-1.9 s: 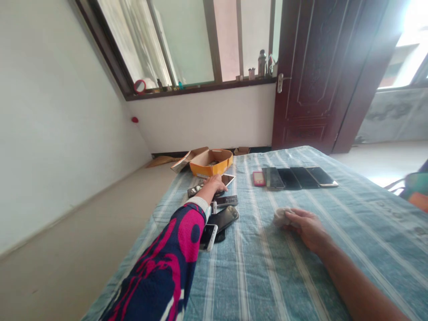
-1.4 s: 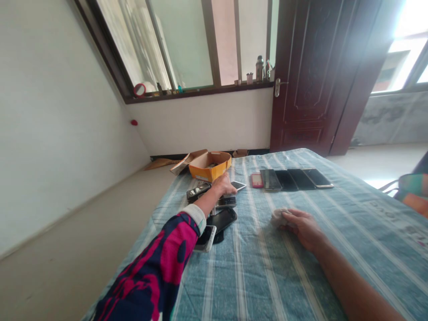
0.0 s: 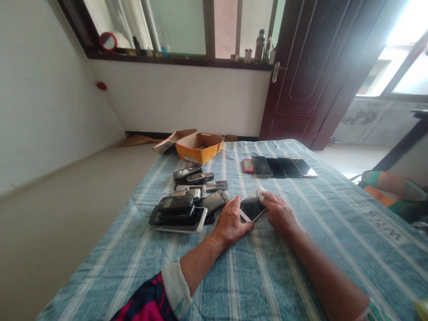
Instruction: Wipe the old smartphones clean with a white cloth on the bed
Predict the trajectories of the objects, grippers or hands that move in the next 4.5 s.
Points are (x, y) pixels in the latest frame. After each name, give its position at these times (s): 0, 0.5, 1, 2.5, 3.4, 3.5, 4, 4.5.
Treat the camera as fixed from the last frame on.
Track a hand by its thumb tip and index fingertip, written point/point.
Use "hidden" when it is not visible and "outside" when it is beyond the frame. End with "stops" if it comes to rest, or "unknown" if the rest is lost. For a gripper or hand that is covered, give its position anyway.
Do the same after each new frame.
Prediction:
small white cloth: (261, 196) (256, 198) (240, 211) (257, 195) (256, 195) (264, 191) (268, 191) (257, 196)
right hand: (266, 206)/(255, 202) (262, 207)/(250, 202) (245, 214)/(236, 216) (261, 201)/(252, 200) (260, 202)/(252, 201) (267, 198)/(259, 197) (271, 195)/(262, 192) (261, 201)/(252, 199)

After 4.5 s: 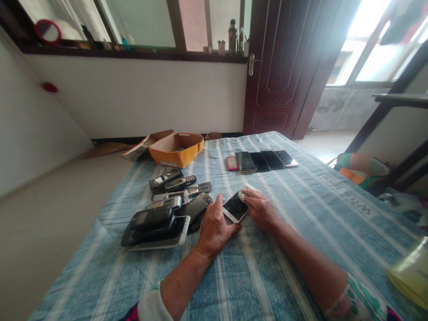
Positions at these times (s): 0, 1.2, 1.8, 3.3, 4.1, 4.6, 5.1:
white and silver smartphone: (237, 205) (242, 202) (240, 196) (235, 196) (234, 195) (234, 196) (231, 198)
small white cloth: (242, 195) (254, 188) (263, 183) (258, 177) (253, 176) (247, 173) (229, 186)
left hand: (236, 223)/(224, 194) (240, 218)/(232, 211) (238, 209)/(231, 214) (221, 196)/(223, 203) (221, 197)/(223, 194) stops
right hand: (247, 200)/(238, 199) (258, 191)/(250, 190) (264, 183)/(260, 182) (261, 181)/(254, 176) (257, 182)/(250, 176) (252, 180)/(241, 175) (234, 195)/(224, 193)

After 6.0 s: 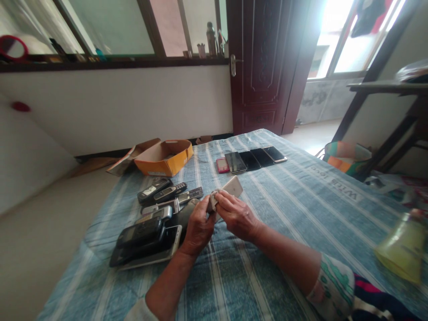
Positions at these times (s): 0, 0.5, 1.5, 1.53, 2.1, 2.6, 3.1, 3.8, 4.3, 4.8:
small white cloth: (214, 200) (227, 197) (223, 202) (220, 205) (212, 211) (213, 202) (217, 195) (241, 186) (238, 186) (235, 186)
right hand: (220, 210)/(212, 206) (229, 204)/(225, 207) (227, 208)/(225, 212) (226, 210)/(223, 214) (218, 215)/(215, 218) (220, 206)/(213, 205) (224, 202)/(217, 200) (244, 184)/(244, 191) (241, 185)/(238, 192) (238, 189)/(233, 194)

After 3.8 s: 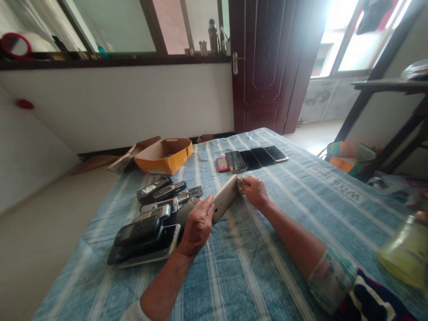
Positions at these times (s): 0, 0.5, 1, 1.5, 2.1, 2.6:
white and silver smartphone: (225, 198) (223, 198) (223, 198) (223, 198) (233, 201) (237, 204)
small white cloth: (240, 185) (237, 185) (235, 185) (231, 185) (227, 200) (229, 208)
left hand: (214, 205)/(216, 197) (213, 205)/(215, 196) (213, 205)/(215, 197) (213, 204)/(217, 197) (222, 200)/(229, 198) (221, 205)/(227, 208)
right hand: (243, 184)/(243, 191) (241, 185)/(237, 192) (238, 189)/(232, 194) (234, 190)/(228, 194) (234, 206)/(226, 208) (234, 214)/(229, 217)

